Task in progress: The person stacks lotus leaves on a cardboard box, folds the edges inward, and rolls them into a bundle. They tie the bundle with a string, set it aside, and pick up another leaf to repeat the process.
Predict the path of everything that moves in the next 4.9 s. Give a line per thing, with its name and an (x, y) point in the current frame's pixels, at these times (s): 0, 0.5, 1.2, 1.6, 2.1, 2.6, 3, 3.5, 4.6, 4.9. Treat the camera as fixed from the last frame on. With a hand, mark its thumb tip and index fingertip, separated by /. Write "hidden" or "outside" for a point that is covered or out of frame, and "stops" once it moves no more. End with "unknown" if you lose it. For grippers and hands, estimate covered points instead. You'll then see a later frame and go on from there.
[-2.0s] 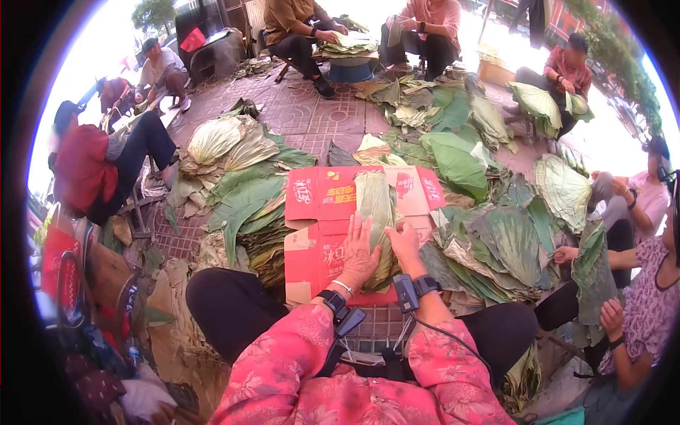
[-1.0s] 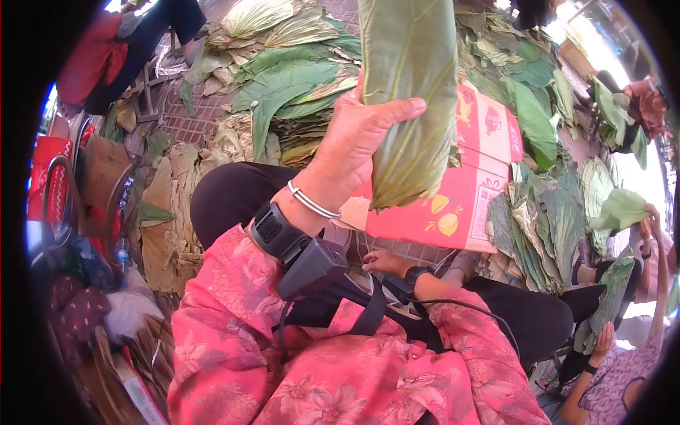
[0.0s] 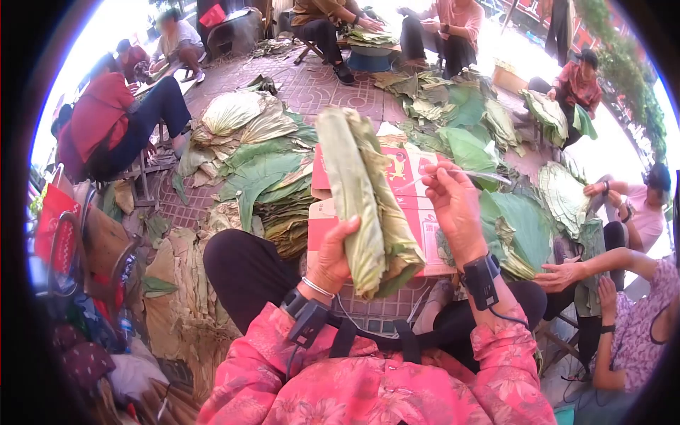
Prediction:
rolled lotus leaf bundle: (361, 202) (380, 182) (383, 201) stops
white tying string: (452, 172) (452, 199) (353, 199) (377, 194) (363, 187) (383, 211) (374, 197) (367, 200) (373, 214) (370, 209)
left hand: (354, 220)/(370, 209) (382, 200)/(389, 191) (390, 215)/(374, 205) (375, 206)/(380, 198) (382, 199)/(378, 196) (378, 205)/(383, 202) (376, 197)/(384, 192) (377, 202)/(378, 201) stops
right hand: (442, 170)/(441, 163) (453, 195)/(449, 193) (377, 196)/(375, 196) (373, 195)/(372, 193) (378, 195)/(373, 188) (379, 195)/(366, 187) (388, 201)/(391, 201) (382, 215)/(382, 210) (384, 206)/(377, 207) (383, 201)/(383, 199)

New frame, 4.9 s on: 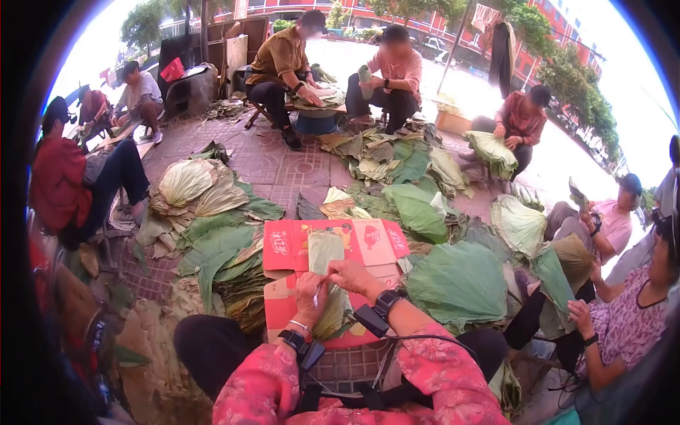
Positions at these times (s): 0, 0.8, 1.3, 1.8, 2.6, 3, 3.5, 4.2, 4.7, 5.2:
left hand: (327, 283)/(327, 280) (317, 289)/(311, 291) (334, 291)/(332, 290) stops
right hand: (331, 278)/(331, 275) (337, 282)/(342, 280) (338, 283)/(343, 281) (328, 277)/(332, 279) (337, 285)/(337, 283) stops

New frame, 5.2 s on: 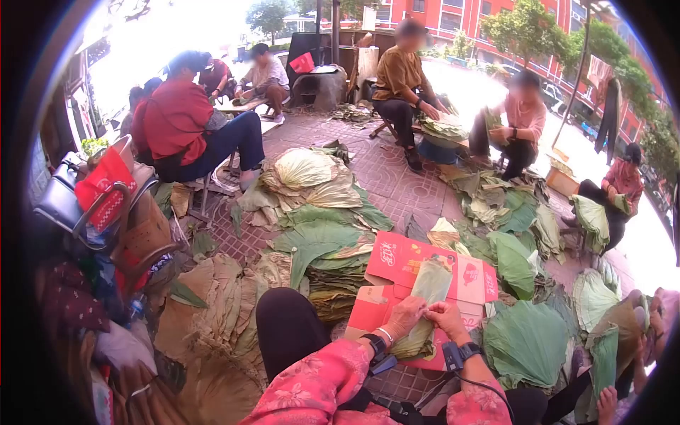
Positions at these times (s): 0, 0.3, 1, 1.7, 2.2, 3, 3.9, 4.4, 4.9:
rolled lotus leaf bundle: (423, 308) (424, 308) (426, 301) (415, 307) (422, 307) (434, 318) outside hidden hidden
white tying string: (424, 309) (424, 313) (416, 311) (416, 311) (416, 311) (441, 325) hidden hidden hidden
left hand: (424, 309)/(423, 305) (419, 311)/(415, 309) (432, 342)/(437, 316) (425, 353)/(425, 335) (425, 341)/(423, 317) (424, 325)/(426, 311) (423, 333)/(425, 327) (419, 338)/(422, 334) (436, 341)/(437, 332)
right hand: (425, 312)/(427, 310) (429, 315)/(432, 314) (426, 290)/(438, 267) unknown

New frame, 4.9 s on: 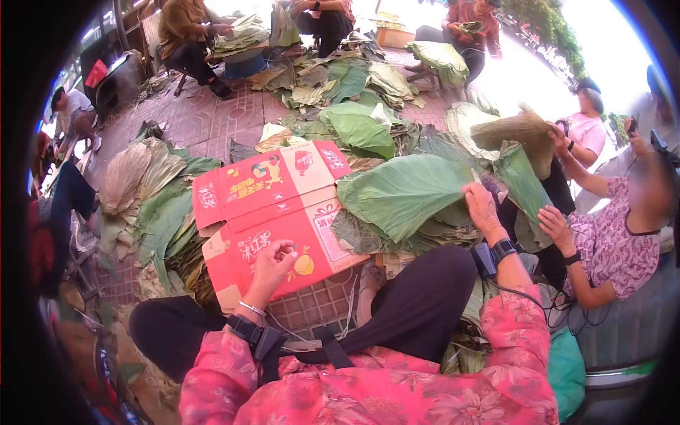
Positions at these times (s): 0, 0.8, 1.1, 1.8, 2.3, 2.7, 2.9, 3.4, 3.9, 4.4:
large green lotus leaf: (409, 193) (301, 157) (260, 118) (275, 198) stops
grey-brown lotus leaf: hidden hidden (422, 194) (422, 194) (422, 194) (420, 193) (417, 190) (375, 184) (257, 128) (266, 197)
left hand: (295, 255)/(292, 244) (216, 126)/(221, 114) (175, 178)/(184, 157) (288, 281)/(284, 248) (288, 279)/(287, 255) (284, 278)/(285, 255) (288, 273)/(287, 246) (326, 176)/(316, 130) (188, 146)/(199, 120) (213, 241)/(217, 237)
right hand: (468, 194)/(467, 190) (357, 116)/(348, 108) (313, 152)/(294, 136) (370, 214)/(352, 193) (471, 224)/(466, 219) (469, 230)/(463, 223) (473, 204)/(474, 200) (416, 179)/(417, 162) (318, 129)/(318, 118) (289, 253)/(289, 247)

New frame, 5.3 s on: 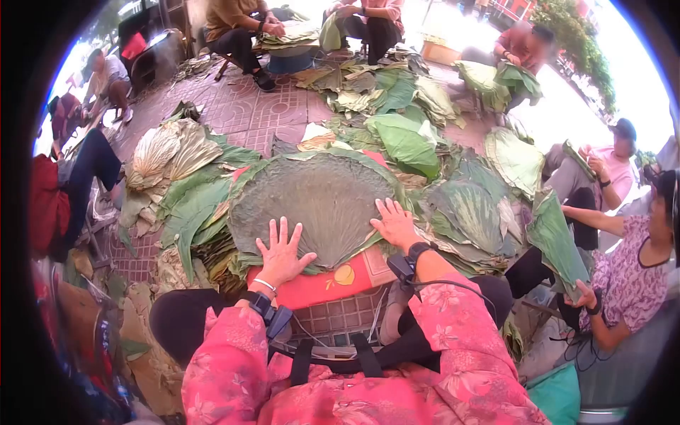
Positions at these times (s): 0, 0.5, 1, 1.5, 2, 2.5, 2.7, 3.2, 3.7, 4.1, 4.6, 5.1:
large green lotus leaf: (319, 155) (319, 155) (319, 155) (319, 155) (319, 155) (319, 155) (319, 155) (319, 155) (319, 155) (268, 260) (271, 260) (265, 259)
grey-brown lotus leaf: (313, 209) (240, 228) stops
green lotus leaf with yellow streaks: (471, 214) (469, 212) (493, 197) (353, 135) (310, 208) (315, 200) (317, 207) (325, 208) (317, 205) stops
right hand: (374, 225)/(382, 202) (486, 252)/(487, 239) (518, 197)/(518, 197) (361, 198)/(365, 184) (330, 261)/(327, 250) (334, 251)/(334, 235) (371, 231)/(376, 212) (382, 240)/(381, 239) (404, 220)/(379, 222) (416, 212)/(393, 201) (364, 216)/(374, 208) (378, 204)/(384, 204)

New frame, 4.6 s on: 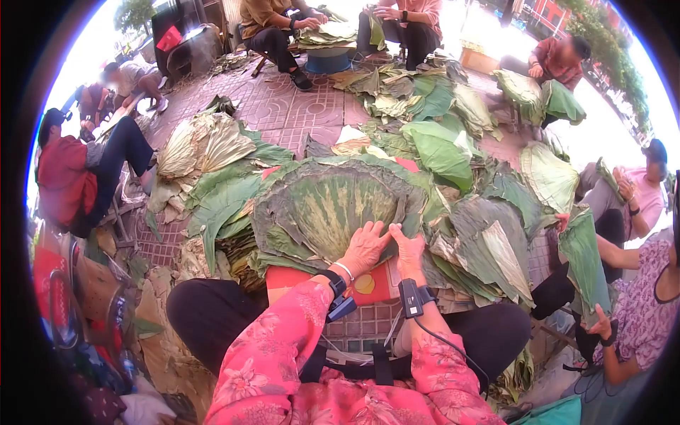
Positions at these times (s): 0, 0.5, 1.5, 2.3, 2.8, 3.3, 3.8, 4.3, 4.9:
large green lotus leaf: (292, 262) (289, 265) (312, 218) (289, 215) (284, 231) (304, 231) (289, 235) (291, 215) (293, 217)
green lotus leaf with yellow streaks: (338, 210) (339, 210) (298, 213) (291, 210) (289, 217) (287, 214) (289, 207) (343, 213) (344, 219)
left hand: (382, 245)/(395, 224) (386, 251)/(405, 227) (313, 201)/(344, 200) (331, 229)/(326, 215) (258, 257)/(246, 250) (235, 248)/(244, 243) (285, 242)/(279, 237) (349, 255)/(338, 227) (331, 262)/(334, 239)
right hand: (391, 227)/(402, 219) (407, 216)/(412, 216) (366, 253)/(359, 227) (327, 227)/(334, 201) (321, 239)/(326, 211) (319, 239)/(322, 217) (315, 241)/(320, 216) (326, 248)/(326, 222) (354, 216)/(353, 203)

